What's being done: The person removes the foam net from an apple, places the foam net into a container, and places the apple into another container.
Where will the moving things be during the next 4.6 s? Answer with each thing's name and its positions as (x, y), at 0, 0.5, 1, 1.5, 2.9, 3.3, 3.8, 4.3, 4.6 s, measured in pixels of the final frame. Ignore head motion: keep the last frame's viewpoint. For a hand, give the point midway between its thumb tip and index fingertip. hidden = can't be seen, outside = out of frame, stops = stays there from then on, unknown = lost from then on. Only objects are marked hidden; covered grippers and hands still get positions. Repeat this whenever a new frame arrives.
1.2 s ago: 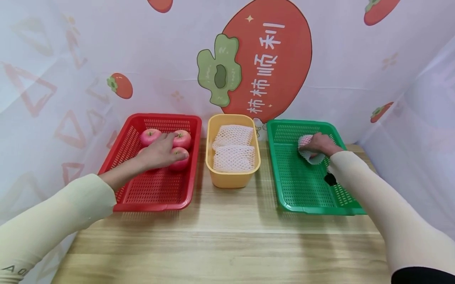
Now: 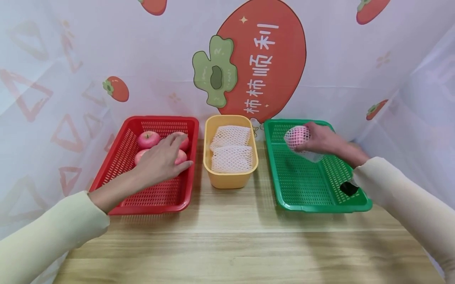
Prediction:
pink-red apple: (299, 138) (291, 145) (285, 159) (268, 184) (247, 227) (245, 228) (241, 229) (236, 228) (233, 226)
white foam net: (301, 142) (294, 149) (285, 162) (267, 185) (246, 228) stops
left hand: (184, 151) (193, 158) (201, 171) (209, 186) (228, 225) (231, 229) (236, 231) stops
right hand: (297, 139) (289, 146) (281, 160) (263, 185) (243, 228) (241, 230) (238, 230) (236, 228) (237, 226)

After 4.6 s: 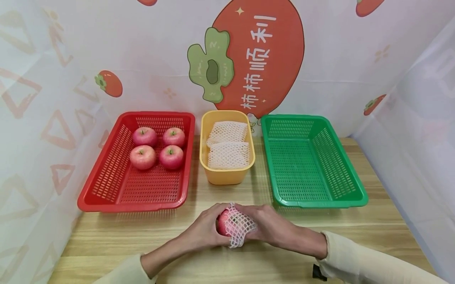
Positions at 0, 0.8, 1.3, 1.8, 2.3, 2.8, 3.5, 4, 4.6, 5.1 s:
pink-red apple: (230, 223) (224, 223) (219, 221) (212, 214) (195, 194) (174, 176) (166, 177) (167, 181) (168, 184) (169, 185)
white foam net: (240, 225) (242, 221) (247, 212) (248, 184) (239, 157) (231, 148) (222, 155) (222, 155) (227, 149) (227, 149)
left hand: (231, 225) (227, 224) (222, 223) (214, 215) (199, 195) (173, 172) (165, 175) (166, 181) (166, 186) (167, 188)
right hand: (234, 223) (246, 220) (253, 208) (254, 182) (243, 156) (232, 144) (222, 153) (221, 153) (230, 139) (235, 146)

